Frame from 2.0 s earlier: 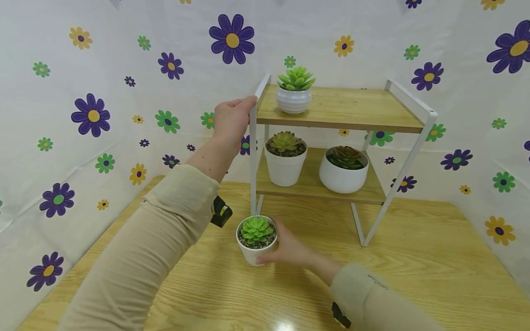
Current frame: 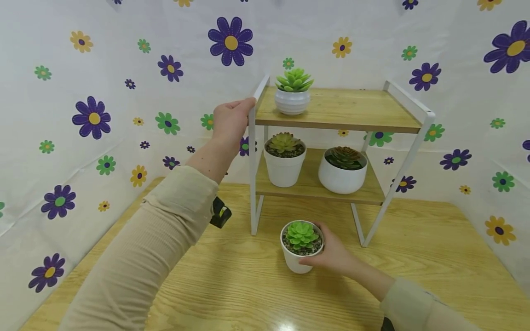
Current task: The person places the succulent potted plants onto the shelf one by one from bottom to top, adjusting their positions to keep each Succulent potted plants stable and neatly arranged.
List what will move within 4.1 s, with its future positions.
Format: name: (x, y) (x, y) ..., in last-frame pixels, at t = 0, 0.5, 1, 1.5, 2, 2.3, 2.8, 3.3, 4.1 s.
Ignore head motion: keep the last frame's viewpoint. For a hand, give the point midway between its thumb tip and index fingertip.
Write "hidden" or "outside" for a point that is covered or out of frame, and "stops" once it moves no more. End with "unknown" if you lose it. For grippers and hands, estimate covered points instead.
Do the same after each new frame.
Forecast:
green succulent in a smooth white tapered pot: (301, 246) (323, 248) (341, 232) (366, 203) (397, 169) (410, 132) (401, 96) (388, 93) (380, 88)
right hand: (296, 235) (315, 235) (332, 219) (356, 188) (387, 154) (398, 119) (398, 83) (386, 78) (377, 74)

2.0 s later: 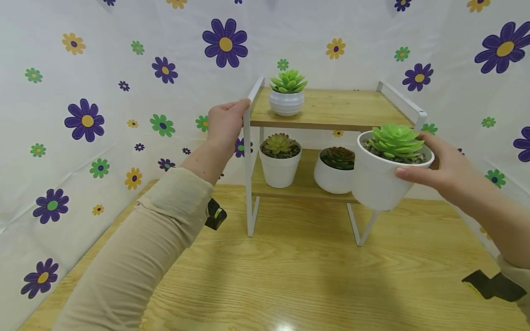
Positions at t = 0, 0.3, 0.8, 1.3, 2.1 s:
green succulent in a smooth white tapered pot: (391, 168) (403, 132) (394, 97) (381, 93) (374, 89)
right hand: (381, 153) (392, 119) (391, 84) (379, 79) (371, 75)

